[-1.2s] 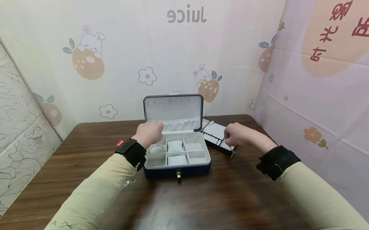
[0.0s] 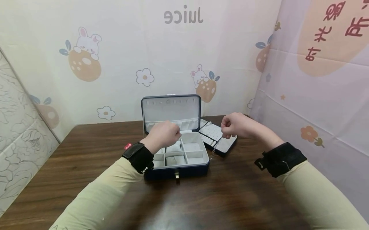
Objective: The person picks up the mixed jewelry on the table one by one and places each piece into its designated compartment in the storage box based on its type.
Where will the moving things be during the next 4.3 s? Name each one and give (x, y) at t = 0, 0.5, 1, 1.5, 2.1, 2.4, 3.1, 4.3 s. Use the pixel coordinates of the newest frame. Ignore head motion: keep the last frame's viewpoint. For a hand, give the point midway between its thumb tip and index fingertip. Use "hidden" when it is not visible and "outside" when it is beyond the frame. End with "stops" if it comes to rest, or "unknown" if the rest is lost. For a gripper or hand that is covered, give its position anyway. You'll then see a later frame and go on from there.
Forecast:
silver beaded necklace: (214, 149) (212, 144) (204, 136) (196, 137) (191, 138) (189, 138) (184, 139) (178, 138)
left hand: (182, 137) (200, 133) (205, 125) (205, 122) (201, 123) (198, 123) (188, 123) (182, 121)
right hand: (231, 131) (223, 123) (217, 117) (210, 115) (204, 116) (202, 116) (194, 118) (183, 123)

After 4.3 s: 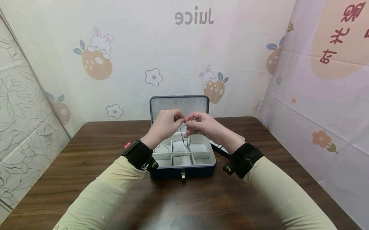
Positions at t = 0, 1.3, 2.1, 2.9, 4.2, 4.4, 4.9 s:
silver beaded necklace: (186, 139) (181, 137) (177, 136) (173, 129) (171, 120) stops
left hand: (189, 121) (182, 121) (179, 120) (171, 117) (170, 107) (170, 109) (170, 112)

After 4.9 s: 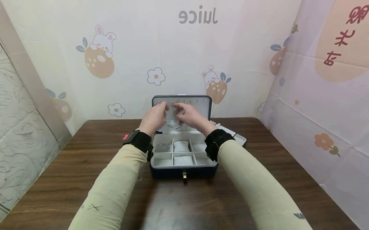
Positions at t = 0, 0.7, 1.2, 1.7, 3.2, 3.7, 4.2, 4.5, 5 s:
silver beaded necklace: (174, 121) (173, 120) (172, 119) (172, 117) (173, 117) (172, 115) (172, 112) (172, 109) (172, 109)
left hand: (172, 112) (173, 112) (173, 115) (173, 121) (171, 129) (170, 129) (171, 126) (173, 124) (168, 132)
right hand: (180, 110) (178, 119) (177, 122) (176, 119) (181, 112) (181, 113) (182, 117) (184, 119) (193, 122)

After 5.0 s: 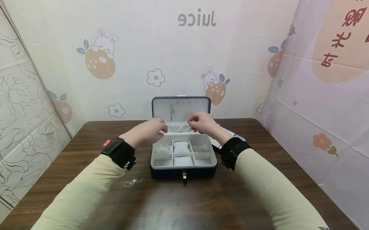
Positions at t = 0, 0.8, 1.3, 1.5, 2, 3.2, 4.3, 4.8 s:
thin chain necklace with pendant: (133, 182) (133, 182) (133, 182) (133, 182) (132, 180) (132, 181) (135, 178) (140, 171)
left hand: (169, 134) (144, 161) (139, 175) (137, 179) (135, 182) (133, 183) (137, 174) (140, 165)
right hand: (194, 124) (212, 131) (215, 136) stops

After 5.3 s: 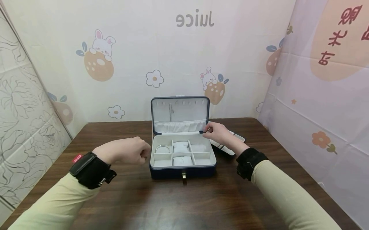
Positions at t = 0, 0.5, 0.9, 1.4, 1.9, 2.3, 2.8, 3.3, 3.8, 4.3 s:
thin chain necklace with pendant: (145, 165) (156, 157) (165, 152) (174, 149) (174, 150) (174, 149) (175, 148) (177, 148) (177, 146) (175, 142)
left hand: (145, 160) (156, 152) (163, 147) (171, 145) (175, 144) (176, 144) (179, 144) (184, 142) (181, 142) (179, 143)
right hand: (210, 134) (199, 137) (189, 140) (181, 143) (179, 144) (181, 145) (182, 140) (183, 138) (184, 135) (185, 130)

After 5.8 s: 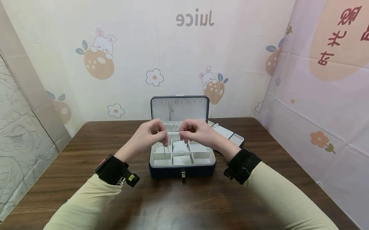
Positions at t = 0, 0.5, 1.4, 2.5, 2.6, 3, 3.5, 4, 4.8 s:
thin chain necklace with pendant: (166, 144) (172, 140) (173, 143) (174, 138) (174, 138) (175, 136) (176, 135) (173, 134) (177, 132)
left hand: (171, 135) (172, 132) (182, 132) (165, 137) (164, 136) (158, 129) (159, 121) (169, 112) (185, 111)
right hand: (186, 134) (185, 138) (179, 139) (196, 133) (198, 133) (201, 134) (200, 138) (196, 145) (184, 119)

